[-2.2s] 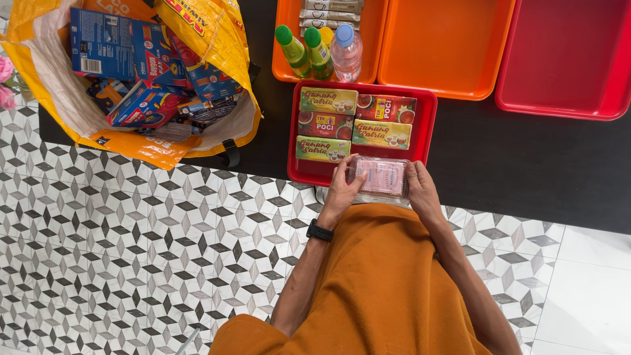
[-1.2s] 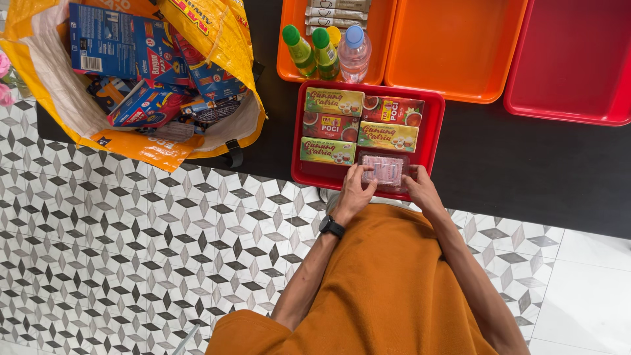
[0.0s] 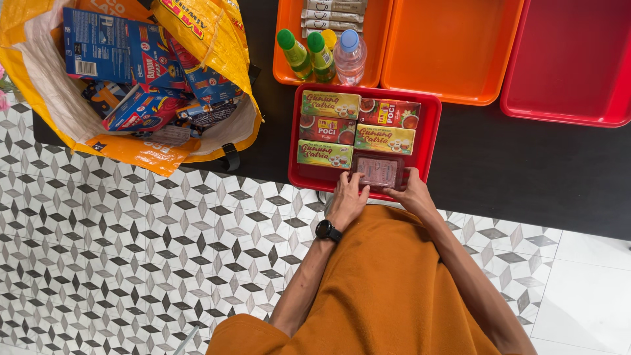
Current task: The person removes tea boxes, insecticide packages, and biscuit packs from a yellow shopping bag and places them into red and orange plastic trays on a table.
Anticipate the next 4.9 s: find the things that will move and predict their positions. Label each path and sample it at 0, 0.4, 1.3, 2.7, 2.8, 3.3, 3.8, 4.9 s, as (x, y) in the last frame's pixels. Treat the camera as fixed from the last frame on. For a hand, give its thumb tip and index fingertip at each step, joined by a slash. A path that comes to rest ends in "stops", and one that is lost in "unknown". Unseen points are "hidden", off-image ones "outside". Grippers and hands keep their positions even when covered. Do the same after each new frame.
left hand: (367, 187)/(360, 174) (365, 197)/(364, 178) (364, 200)/(364, 176) (265, 172)/(269, 156) (263, 171)/(268, 156) (267, 176)/(271, 161) (188, 155)/(191, 139) (146, 118)/(135, 98)
right hand: (385, 190)/(405, 170) (386, 192)/(403, 179) (386, 190)/(405, 183) (304, 187)/(321, 163) (302, 187)/(317, 165) (290, 180)/(299, 163) (252, 178)/(259, 161) (185, 145)/(194, 130)

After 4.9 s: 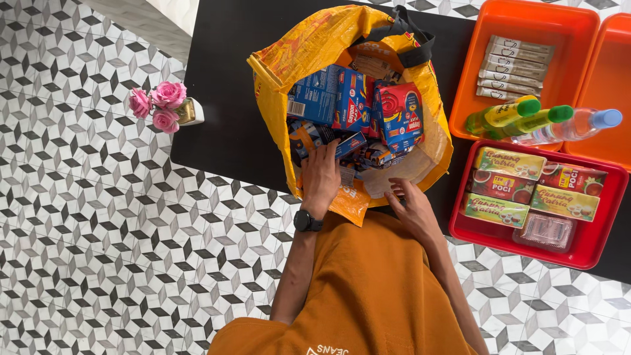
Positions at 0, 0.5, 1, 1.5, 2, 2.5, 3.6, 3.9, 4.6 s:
blue and red Baygon box: (348, 146) (345, 139) (345, 139) (339, 131) (368, 136) (374, 143) (380, 154) (385, 157) (400, 168)
left hand: (338, 161)/(335, 140) (337, 151)/(330, 132) (336, 149)/(332, 133) (321, 134)/(314, 125) (348, 138)/(345, 131) (356, 147)/(352, 137) (364, 153)/(344, 125) (368, 157)/(354, 129) (379, 168)/(369, 140)
right hand: (386, 194)/(392, 179) (377, 172)/(383, 152) (383, 170)/(387, 153) (380, 167)/(381, 150) (386, 147)/(401, 136) (393, 153)/(407, 130) (401, 162)/(411, 138) (403, 167)/(416, 142) (419, 176)/(436, 151)

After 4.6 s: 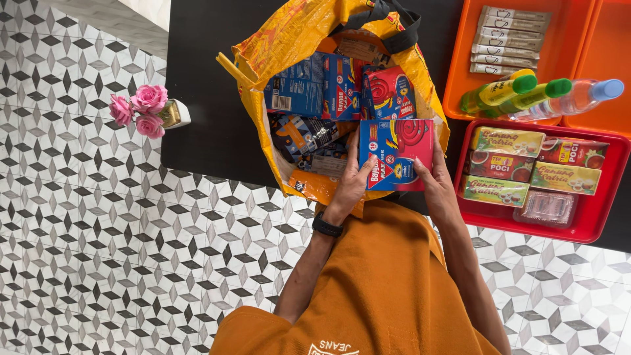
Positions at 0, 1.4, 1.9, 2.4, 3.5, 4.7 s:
blue and red Baygon box: (395, 155) (496, 196) (502, 198) (500, 205) outside (626, 165)
left hand: (374, 157)/(360, 128) (472, 196)/(451, 166) (484, 192)/(463, 163) (485, 183)/(471, 180) (625, 160)/(619, 158) outside
right hand: (416, 161)/(432, 133) (521, 188)/(509, 174) (525, 191)/(513, 178) (527, 200)/(515, 185) outside outside/(627, 162)

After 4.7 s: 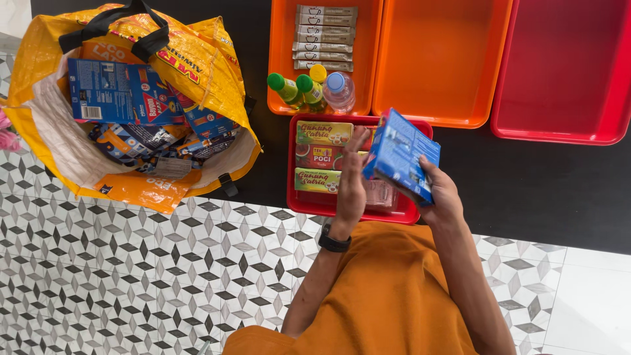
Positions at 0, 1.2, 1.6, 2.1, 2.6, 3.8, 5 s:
blue and red Baygon box: (402, 156) (403, 155) (403, 150) (401, 145) (395, 149) (373, 166) (345, 178)
left hand: (352, 156)/(361, 128) (381, 175)/(349, 146) (389, 184)/(362, 155) (387, 182)/(381, 158) (371, 166)/(372, 148) (360, 162)/(357, 125) (331, 161)/(353, 165)
right hand: (425, 159)/(410, 153) (420, 157)/(411, 150) (420, 150)/(415, 144) (421, 146)/(410, 142) (409, 152)/(404, 146) (393, 164)/(379, 170) (340, 226)/(346, 221)

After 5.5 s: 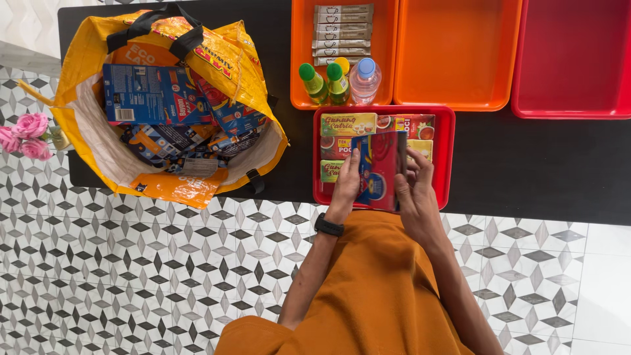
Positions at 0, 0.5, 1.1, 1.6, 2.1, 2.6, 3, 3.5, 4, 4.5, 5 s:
blue and red Baygon box: (379, 171) (389, 165) (432, 115) (438, 85) (434, 64) (427, 67) stops
left hand: (354, 150)/(367, 152) (362, 159)/(357, 139) (416, 123)/(400, 111) (417, 74)/(398, 56) (411, 96)/(407, 67) (418, 109)/(405, 89) (413, 112)/(408, 90) (413, 110)/(409, 94) (414, 108)/(414, 89) stops
right hand: (397, 175)/(408, 149) (412, 168)/(431, 147) (444, 137)/(439, 128) (455, 102)/(450, 98) (447, 79)/(443, 76) (436, 84)/(451, 65) (435, 90)/(455, 65) (434, 98)/(460, 60) (415, 66)/(420, 47) (413, 68)/(419, 48) (412, 71)/(420, 46)

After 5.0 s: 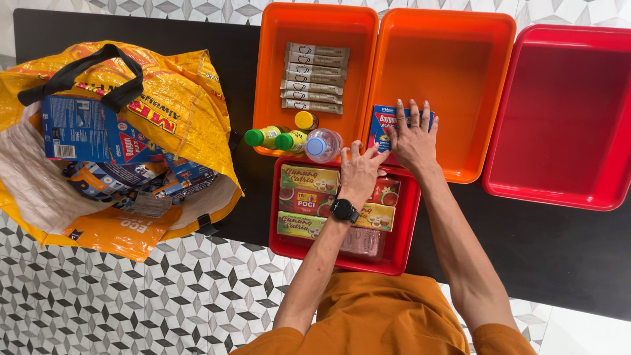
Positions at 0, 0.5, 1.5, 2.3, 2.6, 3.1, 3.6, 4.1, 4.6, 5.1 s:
blue and red Baygon box: (185, 167) (185, 167) (185, 167) (185, 167) (185, 167) (185, 167) (185, 167) (187, 142) (180, 156) (180, 193)
left hand: (383, 172)/(387, 151) (384, 174)/(385, 156) (381, 175)/(379, 163) (312, 210)/(314, 194) (273, 209)/(276, 194) (218, 187)/(219, 176) (186, 163)/(153, 151) (197, 160)/(176, 153) (183, 172)/(171, 165) (170, 217)/(170, 195)
right hand: (389, 128)/(401, 102) (390, 149)/(391, 125) (392, 171)/(392, 158) (313, 211)/(314, 198) (271, 212)/(271, 199) (208, 204)/(201, 188) (189, 187)/(182, 172) (190, 185)/(187, 167) (200, 183)/(199, 163) (184, 191)/(204, 186)

